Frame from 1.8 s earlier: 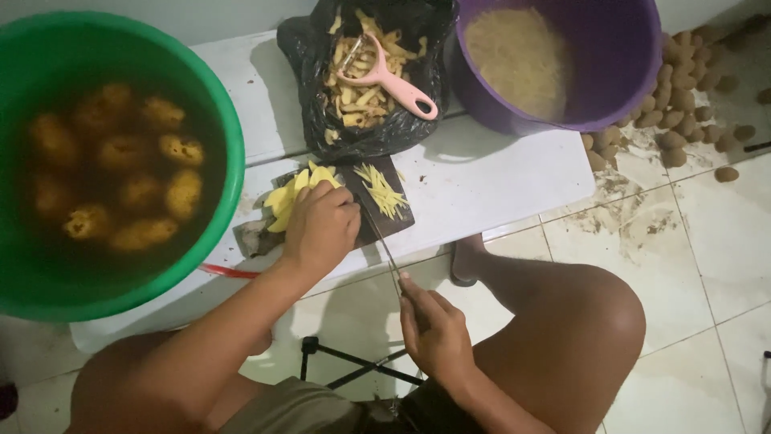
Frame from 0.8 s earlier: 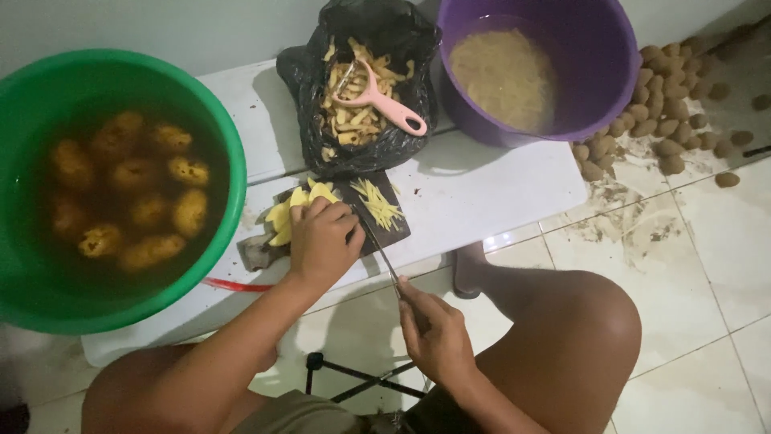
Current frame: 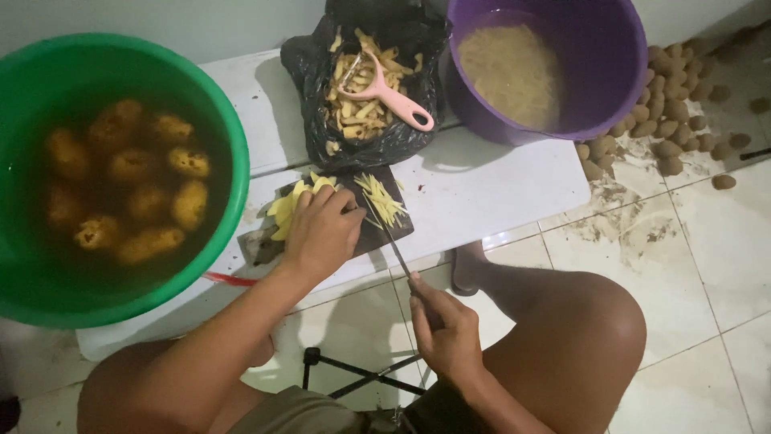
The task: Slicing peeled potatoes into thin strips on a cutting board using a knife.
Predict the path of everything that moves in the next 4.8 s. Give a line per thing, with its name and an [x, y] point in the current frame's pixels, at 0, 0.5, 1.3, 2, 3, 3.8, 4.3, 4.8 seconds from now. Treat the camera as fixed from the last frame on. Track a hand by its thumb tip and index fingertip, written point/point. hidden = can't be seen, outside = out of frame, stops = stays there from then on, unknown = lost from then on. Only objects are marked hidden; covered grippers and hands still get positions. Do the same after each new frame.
kitchen knife: [399, 256] [398, 256] [401, 256] [398, 257] [402, 260] [395, 270] [399, 258] [452, 207]
pile of flat potato slices: [298, 204] [298, 204] [298, 204] [298, 204] [298, 204] [322, 219] stops
left hand: [351, 220]/[352, 226] [335, 217]/[353, 215] [342, 209]/[348, 221] [347, 206]/[355, 213] [341, 207]/[346, 215] [309, 188]/[326, 189] [286, 201]/[312, 196] [317, 211]/[333, 209]
right hand: [416, 303]/[413, 275] [417, 302]/[412, 277] [421, 298]/[419, 275] [418, 297]/[415, 274] [426, 307]/[422, 284] [419, 313]/[415, 292] [419, 299]/[417, 277] [468, 245]/[464, 211]

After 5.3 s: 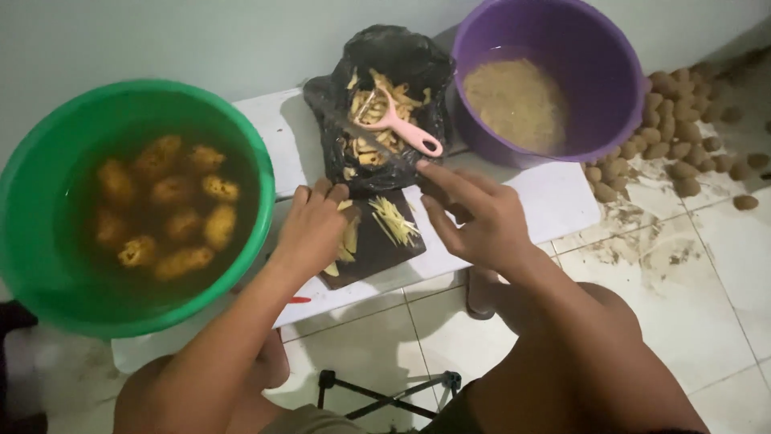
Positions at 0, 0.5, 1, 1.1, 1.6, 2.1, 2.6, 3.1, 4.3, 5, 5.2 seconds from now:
kitchen knife: [400, 159] [397, 130] [411, 132] [414, 134] [419, 133] [422, 137] [395, 244] [396, 246] [440, 256] stops
pile of flat potato slices: [345, 231] [343, 237] [342, 236] [343, 235] [343, 219] [341, 218] [332, 229] [330, 232] [321, 226] stops
left hand: [335, 234]/[340, 224] [334, 236]/[344, 220] [340, 223]/[340, 221] [341, 223]/[341, 220] [355, 241]/[342, 231] [352, 241]/[339, 236] [331, 239]/[328, 244] [326, 256]/[322, 258] [371, 268]/[355, 285] [371, 264]/[352, 279] [375, 257]/[351, 273]
right hand: [424, 197]/[417, 171] [437, 186]/[431, 158] [454, 185]/[448, 158] [453, 185]/[446, 160] [457, 186]/[452, 159] [459, 189]/[454, 160] [417, 266]/[406, 249] [419, 272]/[412, 255] [465, 292]/[456, 273] stops

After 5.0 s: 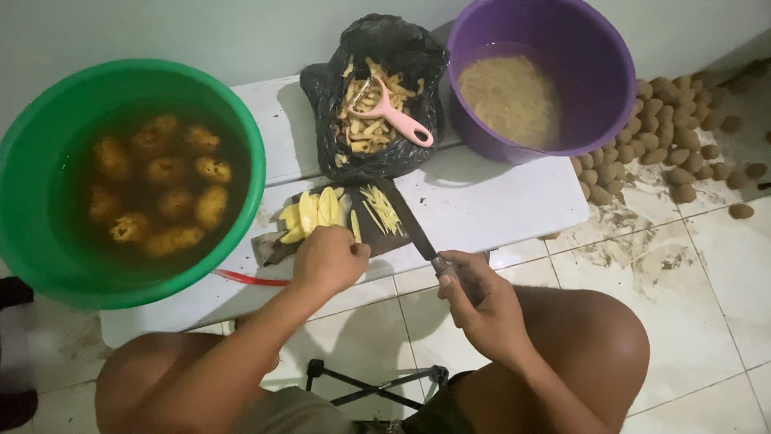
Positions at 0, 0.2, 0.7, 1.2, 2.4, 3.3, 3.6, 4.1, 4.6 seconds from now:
kitchen knife: [422, 242] [422, 243] [421, 250] [385, 265] [379, 259] [389, 258] [379, 258] stops
single potato slice: [355, 225] [358, 225] [365, 234] stops
left hand: [359, 251]/[339, 264] [363, 244]/[338, 257] [350, 241]/[340, 254] [350, 240]/[346, 246] [351, 240]/[345, 246] [351, 241]/[351, 240] [352, 240]/[344, 248] [352, 240]/[348, 244] [352, 239]/[342, 249]
right hand: [444, 278]/[439, 262] [444, 280]/[439, 261] [435, 286]/[435, 260] [399, 309]/[397, 278] [392, 303]/[389, 274] [399, 299]/[397, 272] [394, 302]/[390, 275] stops

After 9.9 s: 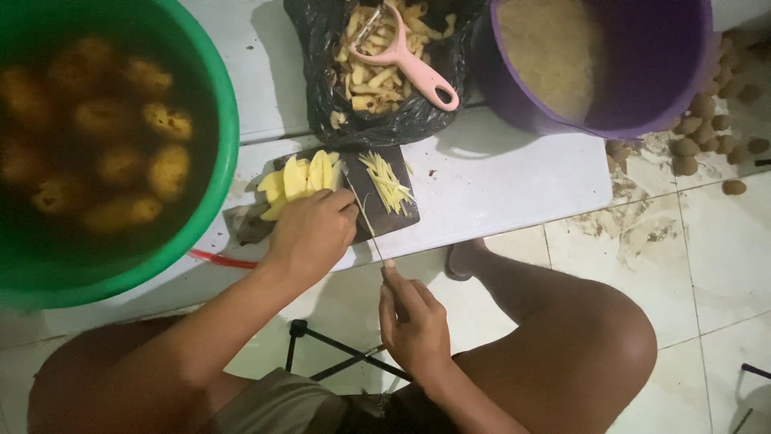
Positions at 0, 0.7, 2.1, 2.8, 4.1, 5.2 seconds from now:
kitchen knife: [376, 244] [377, 248] [380, 252] [388, 251] [389, 252] [381, 247]
left hand: [345, 217]/[340, 228] [343, 218]/[338, 228] [340, 214]/[344, 218] [353, 208]/[354, 211] stops
right hand: [387, 291]/[385, 265] [391, 299]/[392, 271] [393, 305]/[394, 274] [399, 302]/[402, 274] [400, 303]/[402, 274] [393, 299]/[394, 272]

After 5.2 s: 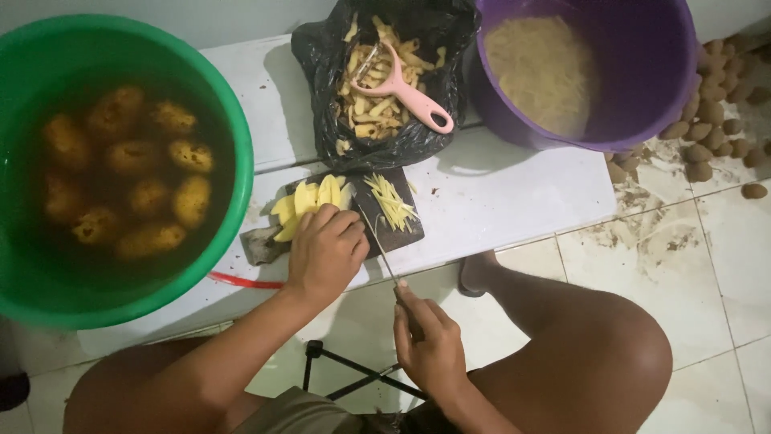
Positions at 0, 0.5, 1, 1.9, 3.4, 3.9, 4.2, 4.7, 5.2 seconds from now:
kitchen knife: [387, 262] [399, 264] [387, 267] [391, 263] [397, 264] [396, 263] [406, 270] [406, 268] [412, 273]
pile of flat potato slices: [308, 201] [308, 201] [308, 201] [308, 201] [326, 191] [293, 202] stops
left hand: [358, 228]/[359, 232] [361, 228]/[362, 229] [359, 231]/[357, 229] [359, 231]/[359, 231] [343, 216]/[345, 217] [338, 269]/[354, 246] [349, 272]/[374, 238] [353, 278]/[380, 230] [354, 269]/[377, 210]
right hand: [400, 312]/[400, 285] [410, 316]/[413, 286] [399, 322]/[401, 291] [406, 319]/[405, 291] [410, 314]/[410, 287] [407, 306]/[407, 282] [418, 305]/[413, 284] [419, 303]/[416, 280] [423, 306]/[426, 279]

